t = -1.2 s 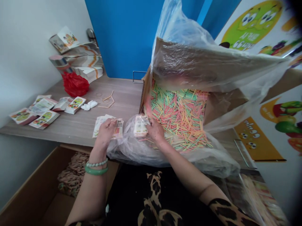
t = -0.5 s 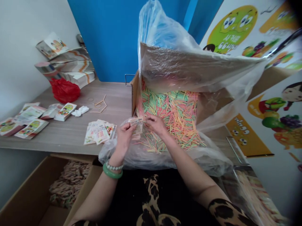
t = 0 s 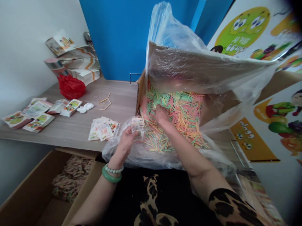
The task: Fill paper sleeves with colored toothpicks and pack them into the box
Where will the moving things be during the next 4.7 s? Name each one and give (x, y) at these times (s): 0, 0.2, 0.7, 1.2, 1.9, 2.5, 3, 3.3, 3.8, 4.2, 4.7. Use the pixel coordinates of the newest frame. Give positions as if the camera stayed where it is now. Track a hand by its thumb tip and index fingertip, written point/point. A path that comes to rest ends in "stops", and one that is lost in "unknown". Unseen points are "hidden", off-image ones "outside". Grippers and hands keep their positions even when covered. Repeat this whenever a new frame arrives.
printed paper sleeve: (137, 129) (138, 128) (146, 135) (148, 138) (148, 142) (146, 144) (147, 136) (145, 134) (124, 132) (105, 130) (105, 130)
printed paper sleeve: hidden (138, 126) (138, 126) (138, 126) (138, 126) (138, 126) (138, 126) (138, 126) (138, 126) (141, 129) (144, 131)
bunch of colored toothpicks: (157, 114) (161, 115) (152, 130) (160, 127) (156, 129) (150, 131) hidden hidden hidden hidden hidden
left hand: (141, 132)/(140, 127) (143, 130)/(143, 131) (147, 133)/(149, 133) (147, 137)/(143, 143) (151, 140)/(145, 144) (151, 141)/(146, 146) (146, 130)/(149, 133) (146, 132)/(149, 132) unknown
right hand: (158, 111)/(156, 109) (158, 116)/(155, 115) (151, 134)/(147, 133) (158, 127)/(157, 126) (156, 125)/(156, 128) (149, 129)/(150, 132) (152, 130)/(149, 127) (148, 135)/(153, 138) (142, 128)/(145, 128) (150, 125)/(148, 129) (154, 114)/(152, 113)

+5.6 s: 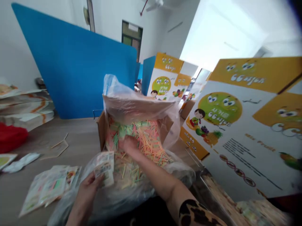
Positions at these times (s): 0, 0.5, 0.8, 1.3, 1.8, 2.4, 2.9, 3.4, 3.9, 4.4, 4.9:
printed paper sleeve: (104, 173) (116, 171) (111, 168) (111, 173) (109, 174) (110, 176) (108, 175) (109, 176) (109, 173) (101, 181) (53, 177)
bunch of colored toothpicks: (123, 141) (123, 166) (122, 167) (125, 154) (124, 155) (114, 164) hidden hidden hidden hidden hidden
left hand: (109, 169)/(108, 168) (118, 173)/(121, 171) (112, 169)/(114, 168) (114, 171)/(109, 179) (113, 173)/(108, 180) (115, 175)/(110, 183) (111, 173)/(113, 173) (109, 174)/(108, 173) (107, 171)/(104, 171) (100, 175)/(99, 176) (54, 162)/(48, 160)
right hand: (124, 141)/(125, 140) (119, 168)/(118, 165) (119, 169)/(117, 169) (125, 151)/(124, 153) (123, 152)/(123, 155) (113, 160)/(113, 163) (112, 175)/(108, 167) (113, 173)/(115, 177) (110, 180)/(112, 180) (108, 184)/(106, 184) (130, 180)/(128, 178)

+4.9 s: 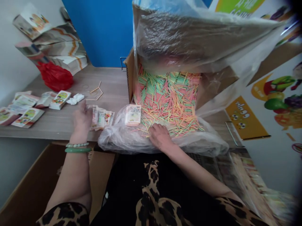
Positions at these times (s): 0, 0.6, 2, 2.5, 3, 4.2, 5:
bunch of colored toothpicks: hidden hidden hidden (157, 119) (161, 109) (159, 105) (158, 110)
clear plastic box liner: (155, 147) (152, 142) (158, 142) (157, 143) (159, 144) hidden (158, 145)
left hand: (91, 105)/(87, 103) (144, 132)/(145, 133) (142, 140)/(150, 138) (146, 141)/(151, 142) (145, 141)/(148, 144) unknown
right hand: (153, 134)/(151, 133) (157, 140)/(154, 132) unknown

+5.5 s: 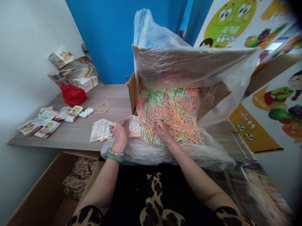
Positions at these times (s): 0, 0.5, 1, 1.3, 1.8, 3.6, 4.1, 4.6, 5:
printed paper sleeve: (134, 124) (142, 128) (145, 130) (144, 131) (145, 133) (141, 127) (136, 137) (135, 142) (135, 141)
bunch of colored toothpicks: (157, 124) (150, 121) (151, 126) (149, 128) (159, 127) hidden hidden hidden hidden
left hand: (128, 121)/(128, 124) (144, 122)/(143, 123) (147, 132)/(143, 135) (149, 134)/(141, 137) (147, 133)/(139, 139) (141, 127)/(142, 129) (135, 132)/(135, 136) (135, 141)/(132, 145) (135, 140)/(133, 143)
right hand: (155, 126)/(152, 125) (150, 121)/(149, 121) (150, 128)/(152, 131) (148, 130)/(148, 132) (155, 119)/(155, 121) (146, 127)/(148, 130) (152, 134)/(152, 135) (153, 134)/(152, 131) (149, 133)/(147, 131)

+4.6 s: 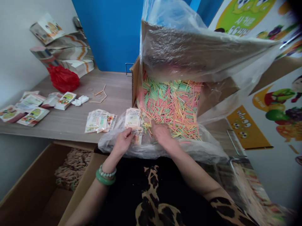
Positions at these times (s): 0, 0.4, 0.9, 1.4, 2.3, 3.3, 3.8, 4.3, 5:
printed paper sleeve: (136, 135) (137, 134) (137, 132) (143, 129) (143, 129) (128, 123) (102, 117) (101, 120) (101, 120)
bunch of colored toothpicks: hidden (147, 124) (153, 122) (161, 110) (146, 121) hidden hidden hidden hidden
left hand: (135, 134)/(132, 138) (136, 133)/(134, 136) (136, 134)/(133, 138) (143, 130)/(142, 136) (145, 128)/(148, 129) (122, 120)/(124, 124) (100, 113)/(97, 109) (138, 118)/(137, 117) (137, 121)/(137, 117)
right hand: (154, 128)/(153, 125) (149, 127)/(147, 124) (154, 125)/(153, 124) (157, 111)/(158, 114) (144, 122)/(142, 123) (137, 129)/(137, 131) (140, 118)/(139, 116) (142, 115)/(141, 118) (149, 98)/(150, 99)

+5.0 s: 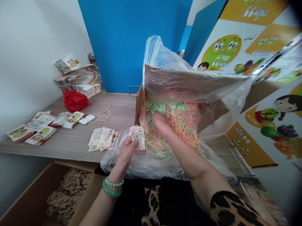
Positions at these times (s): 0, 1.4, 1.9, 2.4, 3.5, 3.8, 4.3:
printed paper sleeve: (138, 139) (142, 144) (143, 147) (140, 147) (108, 139) (100, 137) (100, 137)
bunch of colored toothpicks: (155, 116) (157, 130) (150, 133) (144, 138) hidden hidden hidden
left hand: (140, 139)/(140, 135) (143, 144)/(140, 149) (146, 147)/(142, 152) (145, 144)/(146, 146) unknown
right hand: (151, 116)/(151, 117) (154, 130)/(153, 129) (147, 132)/(147, 134) (142, 140)/(141, 140) (146, 142)/(145, 143) (150, 137)/(149, 138) (153, 128)/(153, 124)

